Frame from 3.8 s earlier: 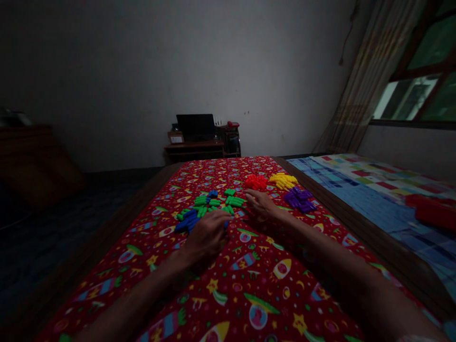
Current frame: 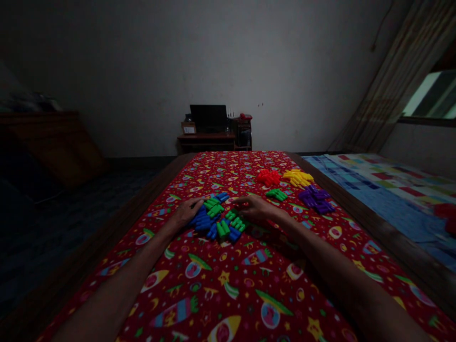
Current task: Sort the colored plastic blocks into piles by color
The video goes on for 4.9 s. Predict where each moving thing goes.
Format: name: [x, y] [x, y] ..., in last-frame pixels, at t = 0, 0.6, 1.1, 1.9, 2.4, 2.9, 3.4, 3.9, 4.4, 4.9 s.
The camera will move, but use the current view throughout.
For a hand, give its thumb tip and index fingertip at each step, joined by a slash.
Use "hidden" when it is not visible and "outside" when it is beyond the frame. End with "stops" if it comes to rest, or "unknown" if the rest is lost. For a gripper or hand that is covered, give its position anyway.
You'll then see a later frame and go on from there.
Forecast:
green plastic block: [232, 216] [262, 198] hidden hidden hidden hidden hidden hidden hidden hidden
green plastic block: [223, 229] [223, 229] [223, 229] [223, 229] [225, 209] [259, 196] hidden hidden hidden hidden
green plastic block: hidden [212, 202] [212, 202] [212, 202] [212, 202] [214, 202] [229, 199] [267, 189] hidden hidden
green plastic block: hidden hidden hidden hidden hidden hidden hidden [208, 202] [217, 193] [278, 181]
left hand: [205, 202]/[207, 202] [204, 201]/[207, 201] [206, 201]/[207, 201] [206, 200]/[207, 201] [207, 201]/[209, 201] [212, 202]/[212, 203] [226, 199]/[227, 199] [207, 203]/[210, 200] [221, 198]/[216, 183] [225, 216]/[227, 209]
right hand: [241, 212]/[230, 206] [265, 196]/[261, 198] [254, 206]/[247, 205] [257, 198]/[252, 191] [231, 213]/[230, 216] [259, 190]/[258, 187] [231, 206]/[229, 205] [269, 190]/[268, 190] [240, 194]/[234, 184] [282, 181]/[280, 183]

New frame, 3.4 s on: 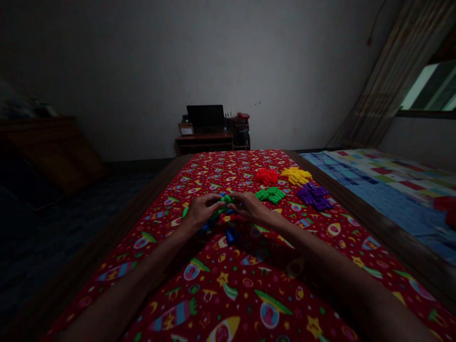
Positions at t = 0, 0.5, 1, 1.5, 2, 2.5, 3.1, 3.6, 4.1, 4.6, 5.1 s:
green plastic block: [227, 199] [265, 188] hidden hidden hidden hidden hidden hidden hidden hidden hidden
green plastic block: hidden [206, 204] [214, 194] [275, 180] hidden hidden hidden hidden hidden hidden hidden
green plastic block: [214, 212] [214, 212] [214, 212] [218, 214] [222, 204] [218, 209] [219, 211] [220, 212] [272, 191] hidden hidden
green plastic block: [185, 212] [185, 212] [185, 212] [185, 212] [185, 212] [185, 212] [185, 212] [185, 212] [189, 211] [193, 210] [190, 202]
left hand: [223, 200]/[224, 200] [205, 204]/[208, 201] [219, 199]/[213, 184] [223, 217]/[225, 210] [224, 203]/[225, 192] [216, 204]/[218, 202] [217, 212]/[217, 211] [219, 213]/[221, 208] [210, 198]/[210, 198] [189, 217]/[193, 209] [192, 204]/[192, 200]
right hand: [229, 207]/[227, 206] [267, 189]/[266, 189] [237, 194]/[231, 184] [279, 179]/[278, 182] [261, 180]/[264, 187] [269, 191]/[261, 192] [282, 187]/[278, 187] [233, 214]/[228, 205] [277, 198]/[278, 202] [286, 204]/[287, 201] [287, 203]/[284, 203]

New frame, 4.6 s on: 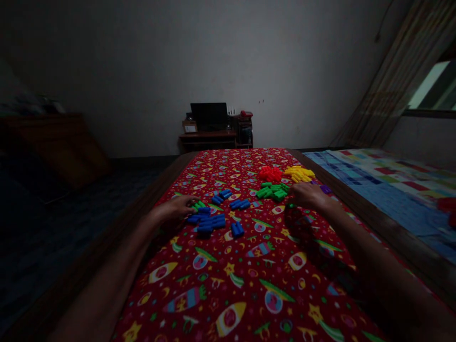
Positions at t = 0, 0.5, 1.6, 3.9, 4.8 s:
blue plastic block: [218, 221] [218, 221] [218, 221] [218, 221] [218, 230]
left hand: [194, 211]/[198, 205] [197, 199]/[197, 196] [214, 196]/[216, 192] [213, 201]/[218, 205] [214, 201]/[218, 205]
right hand: [289, 200]/[290, 198] [290, 200]/[286, 200] [290, 194]/[287, 194] [239, 245]/[230, 240] [225, 233]/[220, 227]

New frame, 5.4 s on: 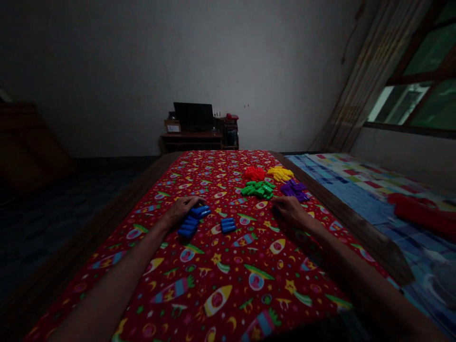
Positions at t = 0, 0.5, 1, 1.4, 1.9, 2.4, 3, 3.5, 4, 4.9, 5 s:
purple plastic block: hidden hidden hidden hidden hidden hidden hidden hidden hidden [218, 221] [236, 223]
blue plastic block: [228, 225] [228, 225] [228, 225] [228, 225] [228, 225] [228, 225] [228, 225] [242, 213] hidden hidden hidden
blue plastic block: [202, 211] [202, 211] [202, 211] [202, 211] [202, 211] [246, 199] hidden hidden hidden hidden hidden
blue plastic block: [191, 222] [191, 222] [191, 222] [191, 222] [191, 222] [191, 222] [191, 222] [191, 222] [191, 222] [218, 211] [241, 208]
left hand: [201, 199]/[205, 204] [201, 199]/[204, 204] [201, 199]/[204, 204] [201, 199]/[205, 204] [198, 197]/[202, 194] [193, 196]/[198, 192] [194, 197]/[199, 196] stops
right hand: [275, 205]/[270, 205] [266, 174]/[269, 184] unknown

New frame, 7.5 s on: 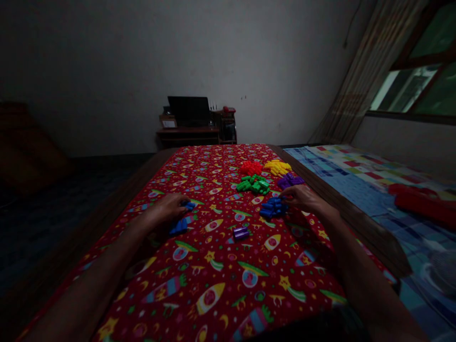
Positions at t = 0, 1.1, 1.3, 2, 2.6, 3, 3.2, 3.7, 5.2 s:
blue plastic block: [179, 227] [179, 229] [188, 221] [239, 221] hidden hidden hidden hidden hidden
blue plastic block: [189, 206] hidden hidden [238, 213] hidden hidden hidden hidden hidden
left hand: [189, 210]/[189, 207] [191, 224]/[197, 211] [186, 227]/[193, 220] [237, 208]/[238, 204] [240, 241]/[245, 227] [240, 237]/[245, 223] [240, 237]/[245, 223] [240, 236]/[246, 221] [219, 206]/[224, 205]
right hand: [282, 202]/[277, 199] [269, 201]/[262, 203] [272, 202]/[265, 205] [242, 227]/[232, 209] [291, 206]/[290, 200] [294, 212]/[291, 204] [296, 211]/[294, 205] [298, 202]/[294, 197] [320, 174]/[311, 182]

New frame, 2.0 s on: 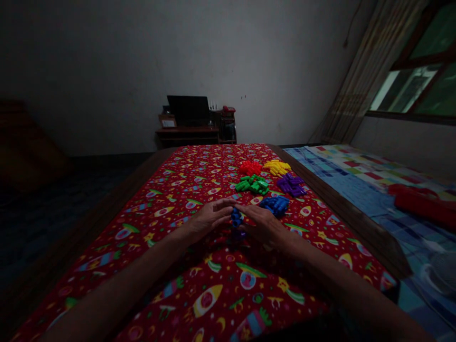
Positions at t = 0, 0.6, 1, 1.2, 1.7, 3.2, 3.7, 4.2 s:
left hand: [235, 208]/[236, 204] [238, 242]/[244, 227] [238, 238]/[243, 223] [238, 238]/[243, 223] [239, 237]/[245, 221] [217, 206]/[222, 206] [134, 198]/[135, 193] unknown
right hand: [240, 228]/[231, 209] [290, 207]/[289, 201] [293, 212]/[290, 204] [295, 212]/[293, 205] [297, 202]/[293, 198] [319, 175]/[311, 182] [318, 175]/[310, 177] [316, 175]/[308, 178]

